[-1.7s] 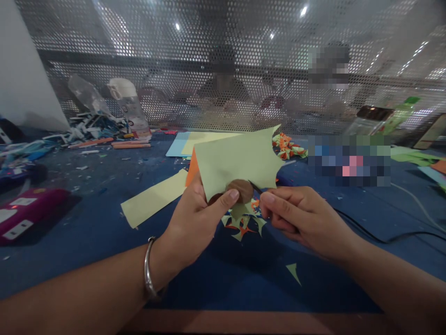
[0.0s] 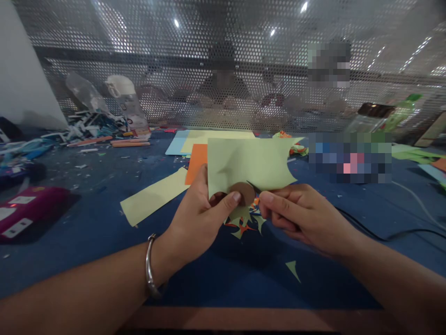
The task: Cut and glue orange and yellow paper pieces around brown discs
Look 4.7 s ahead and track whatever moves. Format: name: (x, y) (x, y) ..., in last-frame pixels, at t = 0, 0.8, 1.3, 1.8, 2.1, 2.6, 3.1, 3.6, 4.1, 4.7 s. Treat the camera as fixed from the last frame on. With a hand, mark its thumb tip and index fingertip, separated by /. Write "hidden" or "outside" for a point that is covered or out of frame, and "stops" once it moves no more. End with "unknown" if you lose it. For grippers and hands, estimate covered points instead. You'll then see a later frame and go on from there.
pale yellow paper sheet with scalloped edge: (249, 164) (247, 165) (246, 168) (245, 163) (240, 157) (250, 162) (254, 163) (259, 166) (261, 166) (262, 170)
brown cardboard disc: (242, 194) (236, 192) (241, 201) (242, 196) (229, 185) (239, 194) stops
small thread snips with dark red handle: (260, 191) (258, 191) (262, 194) (264, 193) (250, 194) (255, 191) stops
left hand: (244, 189)/(232, 165) (239, 188)/(223, 165) (250, 199)/(237, 170) (252, 193)/(251, 198) (238, 181)/(236, 187) (252, 193)/(249, 201) (248, 193)/(240, 197) (248, 193)/(237, 193) (247, 192)/(235, 188) (247, 194)/(232, 186)
right hand: (258, 194)/(268, 220) (256, 194)/(265, 218) (250, 203)/(256, 206) (251, 202)/(252, 202) (249, 199)/(255, 216) (253, 194)/(256, 216) (255, 198)/(262, 219) stops

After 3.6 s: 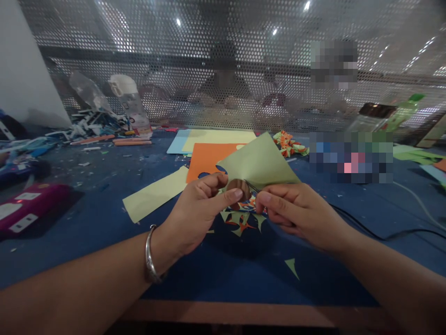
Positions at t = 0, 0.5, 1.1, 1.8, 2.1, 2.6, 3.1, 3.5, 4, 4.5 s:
pale yellow paper sheet with scalloped edge: (259, 164) (261, 164) (262, 168) (264, 172) (264, 170) (266, 173) (263, 179) (262, 180) (262, 183) (258, 186)
left hand: (248, 191)/(237, 190) (247, 190)/(235, 186) (246, 192)/(232, 184) (246, 191)/(239, 184) (247, 188)/(239, 190) (250, 190)/(248, 189) (243, 191)/(237, 192) (244, 190)/(243, 190) (246, 192)/(249, 190) (245, 193)/(250, 189)

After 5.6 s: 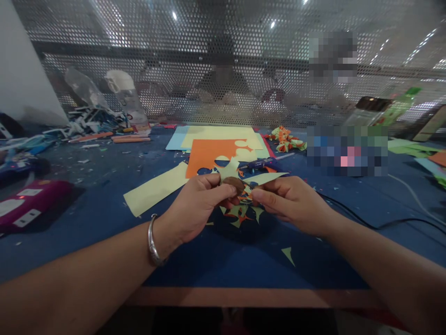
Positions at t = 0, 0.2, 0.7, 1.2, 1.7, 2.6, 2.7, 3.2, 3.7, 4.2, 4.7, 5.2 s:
left hand: (242, 189)/(242, 191) (241, 189)/(241, 192) (243, 193)/(239, 198) (244, 194)/(239, 200) (240, 195)/(241, 199) (237, 199)/(243, 204) (237, 198)/(244, 203) (236, 198)/(243, 204) (235, 198)/(241, 202) (233, 193)/(235, 191) (240, 198)/(245, 201) (242, 198)/(245, 203)
right hand: (248, 197)/(259, 210) (248, 197)/(259, 211) (248, 198)/(262, 212) (248, 195)/(268, 212) (250, 197)/(261, 213) (248, 199)/(262, 213) (248, 199)/(262, 213) (248, 201)/(259, 215) (247, 205)/(262, 212) (247, 203)/(267, 210) (251, 195)/(258, 207) (253, 193)/(265, 210)

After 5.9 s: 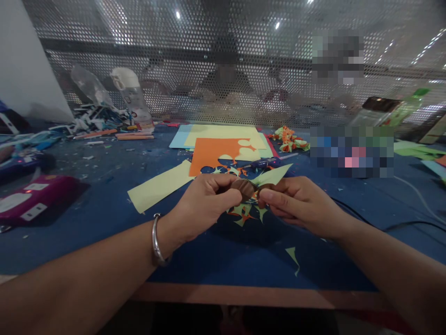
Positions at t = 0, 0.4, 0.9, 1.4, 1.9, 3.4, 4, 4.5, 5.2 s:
pale yellow paper sheet with scalloped edge: (272, 176) (271, 176) (261, 174) (273, 176) (277, 171) (274, 167) stops
brown cardboard disc: (242, 190) (240, 190) (232, 220) stops
small thread snips with dark red handle: (263, 189) (263, 190) (277, 165) (288, 160) (281, 183) (276, 186) (276, 192) stops
left hand: (245, 196)/(249, 202) (240, 198)/(249, 203) (232, 208)/(236, 207) (221, 188)/(227, 178) (231, 183)/(227, 177) (224, 174)/(228, 169) (217, 179)/(218, 169) (226, 187)/(223, 172) (223, 188)/(222, 174)
right hand: (259, 192)/(275, 212) (256, 194)/(271, 213) (272, 169)/(271, 186) (274, 167)/(276, 177) (260, 185)/(273, 195) (271, 193)/(276, 192) (285, 170)/(291, 175) (269, 187)/(269, 191) (261, 213)/(265, 217)

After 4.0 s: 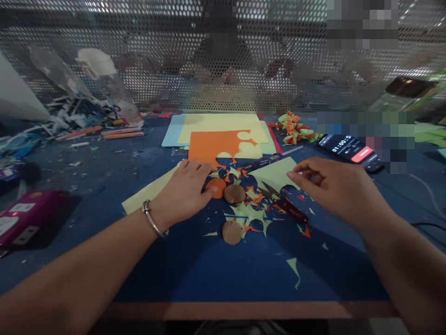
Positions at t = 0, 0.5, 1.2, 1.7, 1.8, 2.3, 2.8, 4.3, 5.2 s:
orange paper circle: (216, 188) (217, 187) (213, 192) (204, 193) (203, 193) (200, 194) (219, 190) (240, 194) (242, 199)
left hand: (216, 185)/(216, 172) (225, 194)/(222, 175) (223, 196)/(221, 178) (214, 199)/(208, 186) (213, 199)/(206, 189) (209, 202)/(203, 191) (237, 186)/(219, 181) (252, 198)/(245, 188) (249, 201)/(246, 192)
right hand: (290, 175)/(296, 178) (272, 198)/(272, 199) (263, 224)/(267, 227) (283, 197)/(293, 198) (282, 202)/(296, 205) (273, 204)/(280, 204) (259, 204)/(256, 198) (252, 196)/(255, 199) (251, 197)/(254, 202)

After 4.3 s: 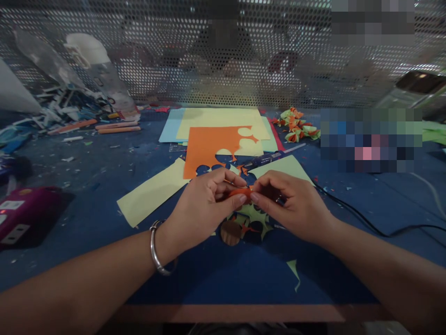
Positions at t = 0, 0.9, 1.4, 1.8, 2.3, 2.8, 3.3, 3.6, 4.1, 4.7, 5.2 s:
orange paper circle: (240, 195) (242, 199) (248, 201) (249, 202) (241, 193) (246, 197) (253, 207) (241, 213) (238, 199) (246, 202) (248, 198)
left hand: (252, 198)/(245, 188) (249, 201)/(246, 192) (248, 203)/(250, 196) (242, 207)/(250, 197) (244, 198)/(238, 187) (242, 204)/(240, 189) (249, 203)/(247, 193) (246, 213)/(246, 209) (247, 195)/(238, 193) (260, 212)/(252, 207) (256, 206)/(252, 203)
right hand: (252, 196)/(255, 198) (251, 197)/(254, 202) (253, 204)/(261, 210) (256, 208)/(262, 212) (264, 201)/(265, 205) (257, 202)/(259, 209) (260, 212)/(261, 218) (257, 203)/(258, 212) (253, 211)/(245, 210) (258, 202)/(256, 206) (256, 200)/(256, 202)

